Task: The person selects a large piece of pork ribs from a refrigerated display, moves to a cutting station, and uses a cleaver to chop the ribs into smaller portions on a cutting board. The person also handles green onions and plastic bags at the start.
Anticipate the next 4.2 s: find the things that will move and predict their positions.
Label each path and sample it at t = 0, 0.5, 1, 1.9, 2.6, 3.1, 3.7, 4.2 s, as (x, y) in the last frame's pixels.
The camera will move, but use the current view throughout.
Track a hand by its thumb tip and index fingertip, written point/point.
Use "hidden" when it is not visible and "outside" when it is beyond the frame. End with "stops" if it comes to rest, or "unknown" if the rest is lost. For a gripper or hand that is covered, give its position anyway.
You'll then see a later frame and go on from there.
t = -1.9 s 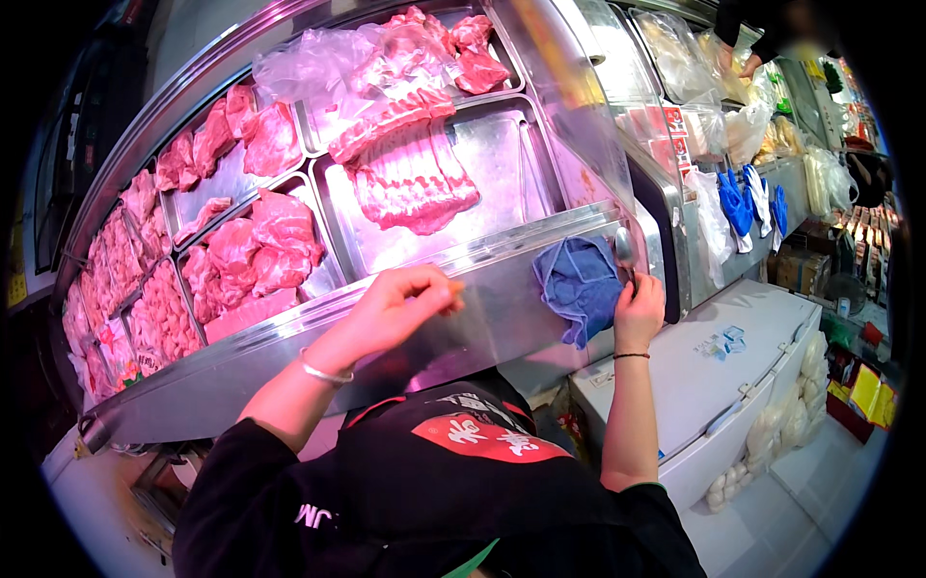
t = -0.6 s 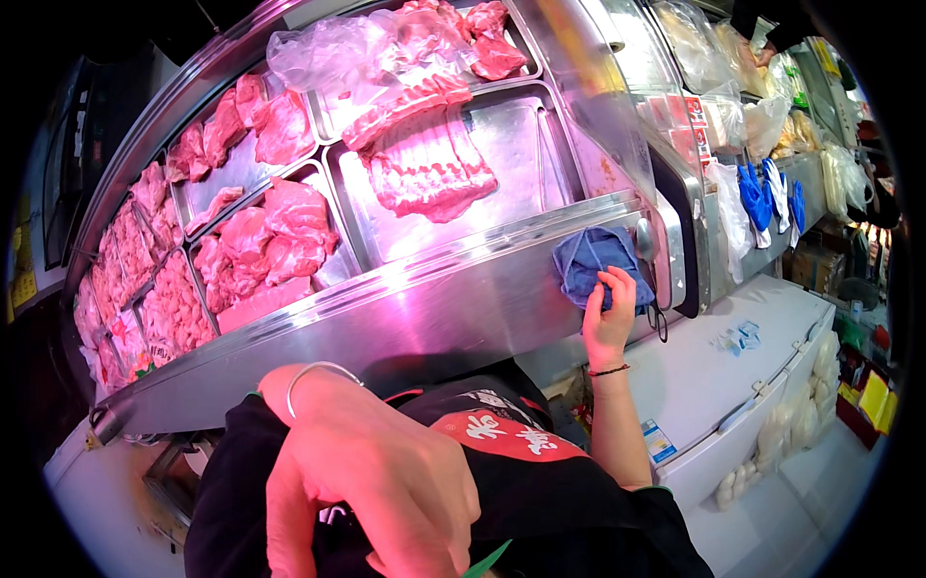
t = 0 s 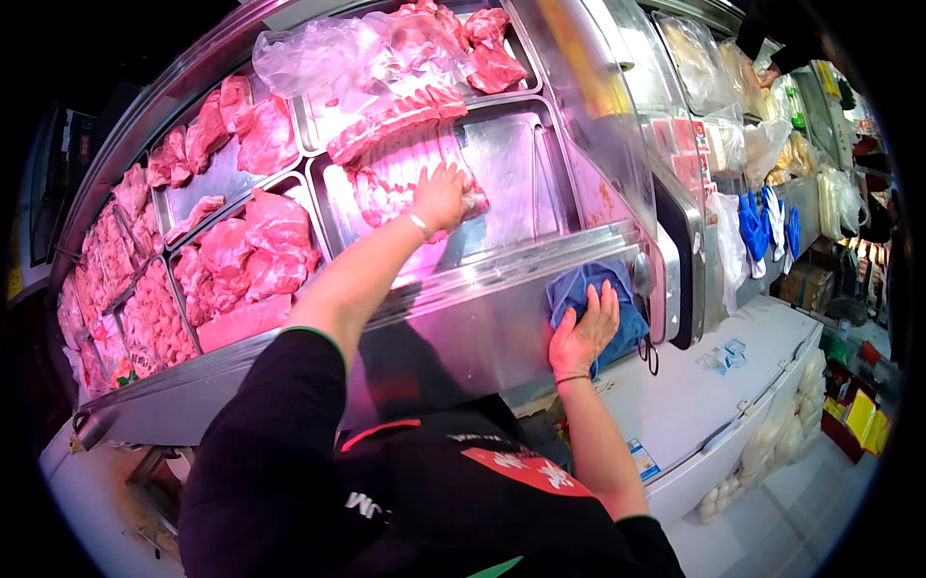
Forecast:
left hand: (467, 204)/(459, 174) (480, 191)/(460, 159) (475, 188)/(450, 157) (459, 193)/(434, 161) (440, 200)/(410, 170) (438, 192)/(413, 173) (436, 199)/(418, 183) (448, 198)/(427, 187)

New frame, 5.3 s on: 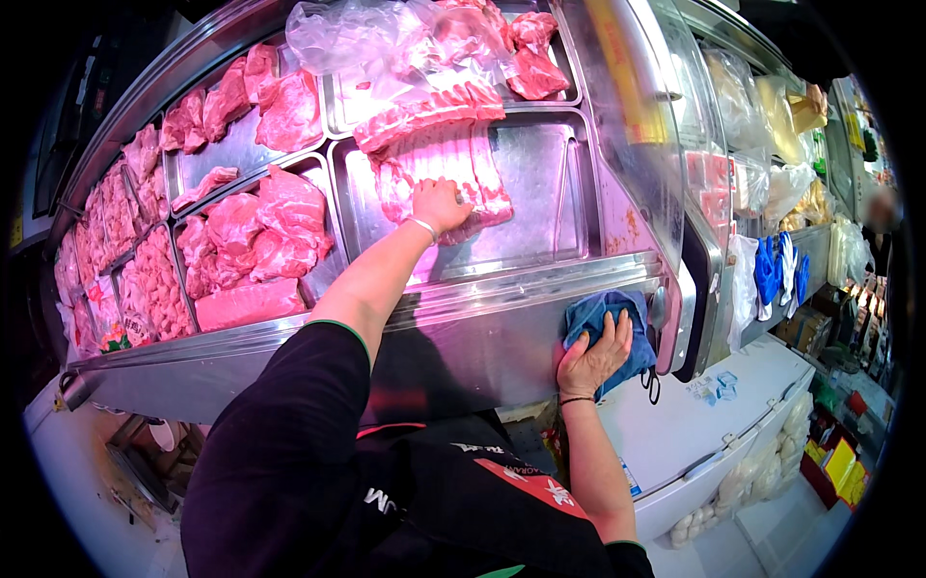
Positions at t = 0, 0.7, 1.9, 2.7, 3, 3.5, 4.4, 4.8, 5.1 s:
left hand: (470, 208)/(453, 195) (466, 213)/(452, 194) (471, 187)/(468, 160) (471, 182)/(479, 161) (471, 180)/(485, 158) (471, 179)/(481, 157) (430, 192)/(437, 174) (417, 142)/(417, 97) (415, 132)/(415, 106)

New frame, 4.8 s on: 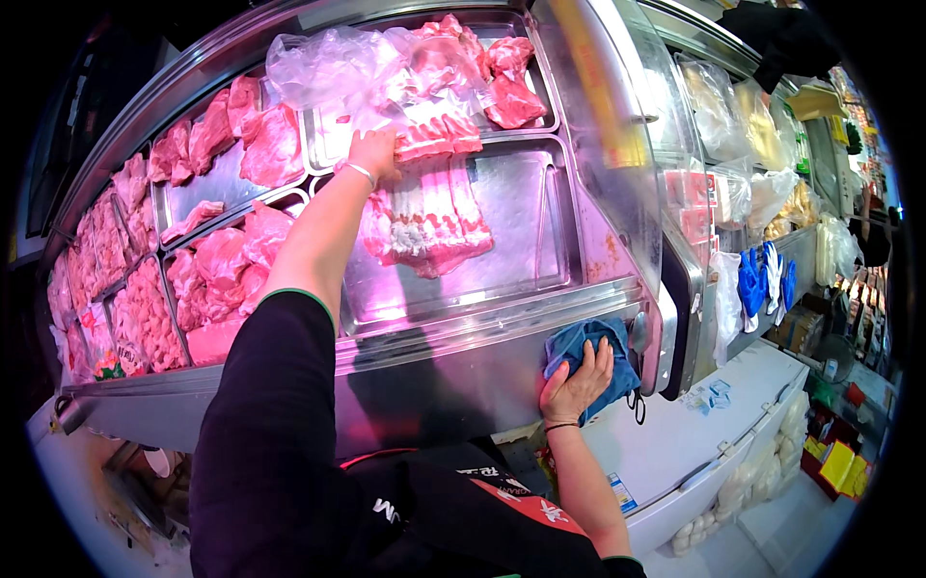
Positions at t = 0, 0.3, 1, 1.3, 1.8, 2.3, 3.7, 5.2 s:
large rack of pork ribs: (421, 195) (425, 190) (430, 210) (541, 499) (588, 508) (530, 385) (518, 414) (506, 433)
left hand: (396, 177)/(394, 131) (394, 166)/(393, 140) (421, 174)/(433, 139) (447, 450)/(707, 343) (600, 507)/(670, 454) (538, 362)/(552, 324) (494, 379)/(472, 357) (488, 424)/(455, 395)
right hand: (566, 361)/(592, 341) (568, 357)/(596, 334) (580, 373)/(606, 355) (591, 407)/(621, 391) (593, 479)/(570, 468) (568, 436)/(562, 425) (575, 450)/(587, 440) (514, 481)/(512, 469)

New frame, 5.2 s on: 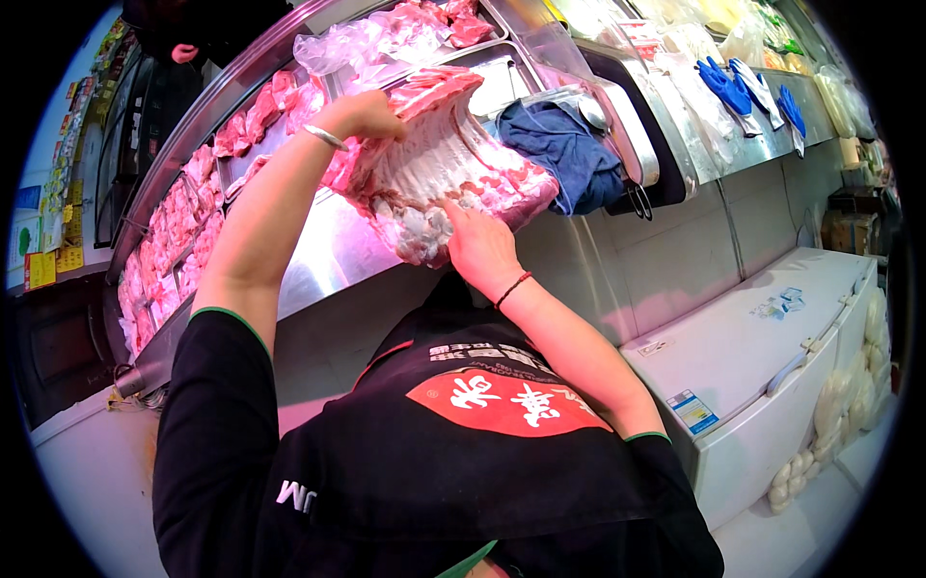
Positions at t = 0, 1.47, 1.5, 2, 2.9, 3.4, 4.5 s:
large rack of pork ribs: (434, 166) (421, 165) (419, 164) (404, 164) (402, 179) (389, 176) (377, 182)
left hand: (399, 134)/(377, 126) (371, 141)/(358, 126) (367, 141)/(355, 126) (342, 139)/(343, 107) (350, 151)/(341, 140) (345, 153)/(335, 139) (340, 158)/(333, 144)
right hand: (459, 232)/(450, 209) (465, 147)/(465, 135) (463, 147)/(464, 136) (448, 144)/(448, 143) (460, 143)/(470, 139) (425, 167)/(435, 161) (398, 215)/(398, 202)

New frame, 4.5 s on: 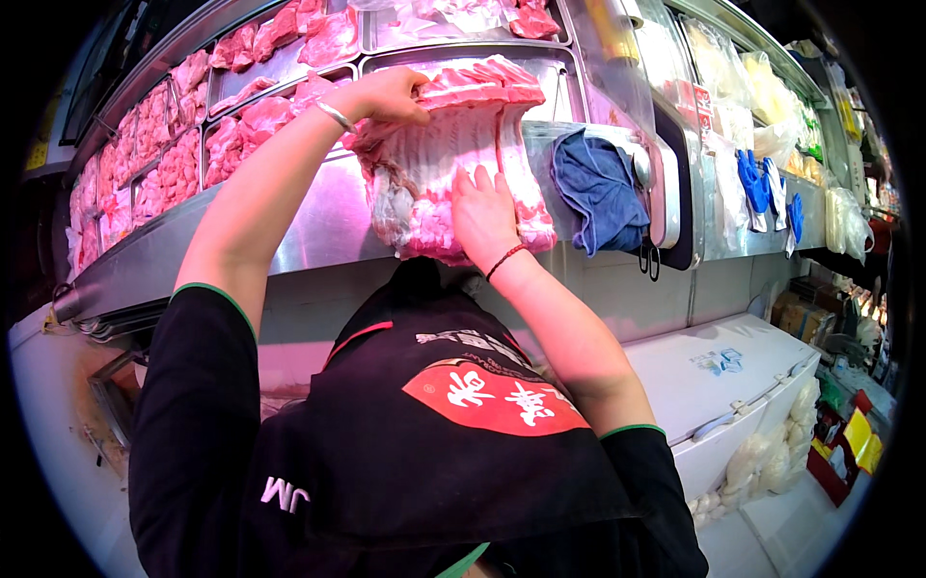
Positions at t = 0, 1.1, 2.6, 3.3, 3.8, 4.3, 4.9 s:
large rack of pork ribs: (451, 159) (465, 155) (514, 149) (537, 142) (551, 141) (557, 143) (559, 149)
left hand: (420, 117)/(412, 98) (396, 154)/(397, 149) (478, 127)/(480, 130) (516, 109)/(512, 111) (532, 107)/(526, 110) (548, 109)/(541, 116) (547, 116)/(540, 119)
right hand: (463, 202)/(464, 187) (468, 200)/(464, 178) (511, 176)/(499, 160) (536, 177)/(516, 163) (554, 178)/(534, 179) (558, 179)/(539, 182) (561, 183)/(544, 186)

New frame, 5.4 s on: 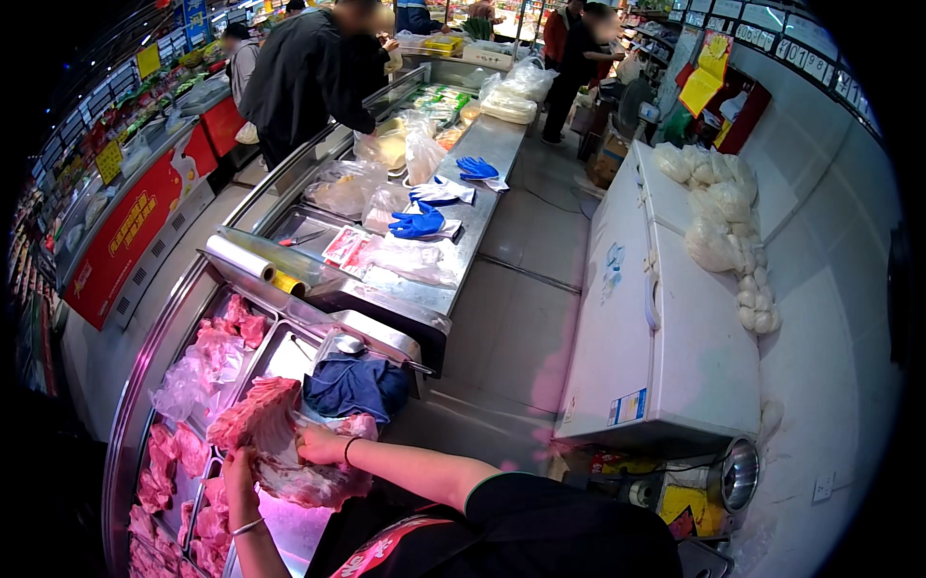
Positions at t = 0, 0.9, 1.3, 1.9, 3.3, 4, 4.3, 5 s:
large rack of pork ribs: (284, 441) (289, 454) (291, 461) (280, 490) outside hidden hidden hidden
left hand: (248, 450)/(248, 453) (252, 462)/(255, 467) (252, 495)/(252, 493) (264, 534)/(255, 535) outside unknown
right hand: (299, 455)/(302, 464) (297, 457)/(298, 461) (305, 491)/(312, 487) (347, 463)/(355, 464) (352, 514)/(340, 505) outside outside unknown

